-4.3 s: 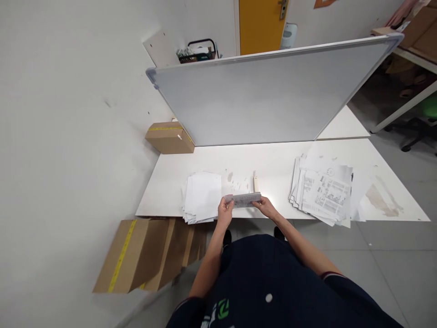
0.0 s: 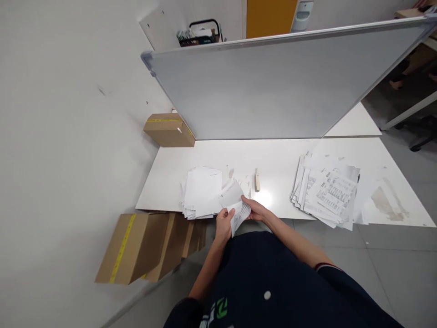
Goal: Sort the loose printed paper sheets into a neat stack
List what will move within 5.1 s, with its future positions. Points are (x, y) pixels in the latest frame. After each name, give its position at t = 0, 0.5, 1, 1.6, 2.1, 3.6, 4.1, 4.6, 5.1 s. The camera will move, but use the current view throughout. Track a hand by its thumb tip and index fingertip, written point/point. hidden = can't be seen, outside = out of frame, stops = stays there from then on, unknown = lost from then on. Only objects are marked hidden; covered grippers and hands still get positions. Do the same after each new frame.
printed paper sheets: (234, 206) (229, 204) (238, 205) (239, 195) (246, 196) (250, 202) (265, 211) (272, 209) (273, 207)
left hand: (235, 209)/(234, 210) (203, 206)/(207, 199) (225, 214)/(227, 213) (230, 200)/(228, 196) (237, 198)/(235, 194) (243, 204)/(244, 202) (242, 202)/(242, 198) (251, 200)/(252, 192) (253, 201)/(257, 190)
right hand: (241, 197)/(237, 204) (246, 207)/(242, 204) unknown

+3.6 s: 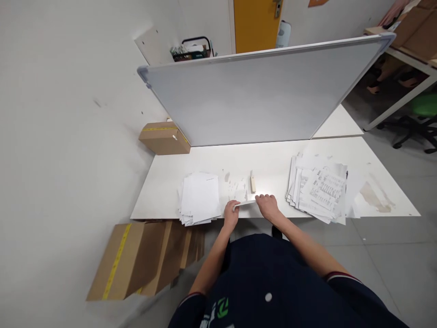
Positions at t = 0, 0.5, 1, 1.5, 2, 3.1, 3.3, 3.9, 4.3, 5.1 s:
printed paper sheets: (247, 203) (262, 211) (269, 209) (268, 207) (322, 194) (326, 192) stops
printed paper sheets: (201, 197) (201, 197) (201, 197) (201, 197) (201, 197) (214, 192) (232, 195) (228, 207) (232, 201) (236, 201)
left hand: (240, 206)/(241, 204) (239, 204)/(239, 201) (248, 202)/(248, 194) (250, 203)/(253, 192) (221, 210)/(215, 202) (220, 203)/(214, 212) (240, 211)/(234, 216) (202, 201)/(206, 195) (215, 209)/(215, 207) (225, 201)/(225, 198)
right hand: (262, 203)/(256, 203) (271, 211)/(269, 210) (272, 209)/(272, 208) (272, 207)/(271, 207) (327, 198)/(329, 193) (238, 191)/(232, 200) (241, 192)/(234, 201) (248, 211)/(244, 205) (244, 207)/(240, 199) (248, 204)/(245, 202)

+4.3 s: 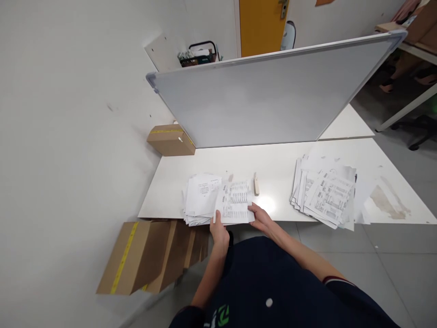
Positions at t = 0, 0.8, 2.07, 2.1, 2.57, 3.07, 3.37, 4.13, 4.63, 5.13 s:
printed paper sheets: (235, 202) (239, 202) (249, 206) (249, 206) (251, 205) (264, 216) (269, 214) (272, 210) (279, 209) (297, 205)
left hand: (217, 210)/(217, 208) (228, 202)/(227, 199) (239, 210)/(235, 199) (240, 210)/(237, 200) (241, 207)/(242, 204) (252, 216)/(253, 216) (255, 215)/(257, 214) (256, 205)/(257, 193) (252, 205)/(252, 193) (219, 209)/(211, 200)
right hand: (247, 209)/(243, 201) (250, 206)/(248, 203) (264, 204)/(260, 205) (264, 204)/(260, 205) (264, 204)/(260, 204) (270, 218)/(267, 217) (274, 216)/(273, 215) (277, 213)/(275, 211) (286, 211)/(285, 209) unknown

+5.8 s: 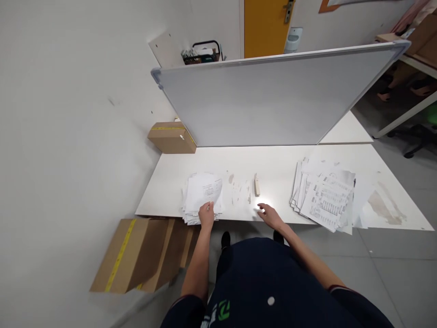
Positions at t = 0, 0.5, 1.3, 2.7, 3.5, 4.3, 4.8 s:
mostly blank white paper sheets: (208, 192) (239, 205) (247, 207) (246, 203) (251, 203) (252, 199) (252, 199)
left hand: (212, 203)/(214, 203) (248, 220)/(248, 223) (233, 203)/(234, 203) (229, 199)/(231, 197) (236, 201)/(236, 198) (238, 200)/(239, 196) (238, 200)/(238, 194)
right hand: (258, 211)/(257, 206) (248, 206)/(247, 209) (259, 206)/(257, 207) (262, 198)/(256, 198) (262, 203)/(259, 201) stops

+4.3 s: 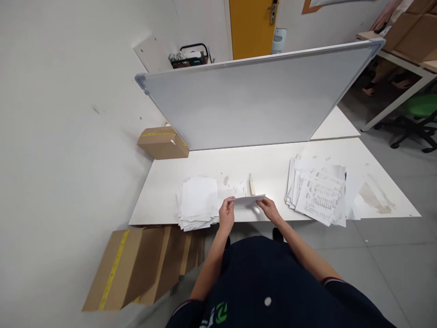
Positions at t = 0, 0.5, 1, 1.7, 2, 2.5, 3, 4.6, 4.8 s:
mostly blank white paper sheets: (247, 200) (247, 200) (245, 202) (248, 206) (248, 205) (250, 204) (256, 218) hidden hidden
left hand: (232, 202)/(234, 198) (233, 203)/(233, 196) (228, 203)/(230, 200) (238, 209)/(239, 206) (230, 198)/(227, 192) (235, 202)/(237, 206) (240, 215)/(241, 221) (250, 206)/(251, 195) (250, 206)/(251, 196)
right hand: (258, 201)/(255, 199) (257, 202)/(254, 200) (257, 204)/(254, 203) (265, 207)/(260, 208) (260, 201)/(258, 203) (259, 204)/(257, 205) (263, 219)/(262, 218) unknown

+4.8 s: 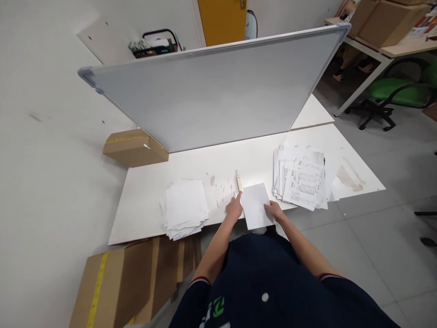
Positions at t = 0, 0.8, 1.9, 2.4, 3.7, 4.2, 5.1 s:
printed paper sheets: (186, 204) (186, 204) (198, 202) (219, 214) (231, 200) stops
left hand: (239, 203)/(240, 193) (219, 220)/(219, 213) (188, 212)/(189, 216) (203, 223)/(206, 220) (234, 222)/(237, 220) (229, 217)/(223, 208) (220, 208)/(220, 202)

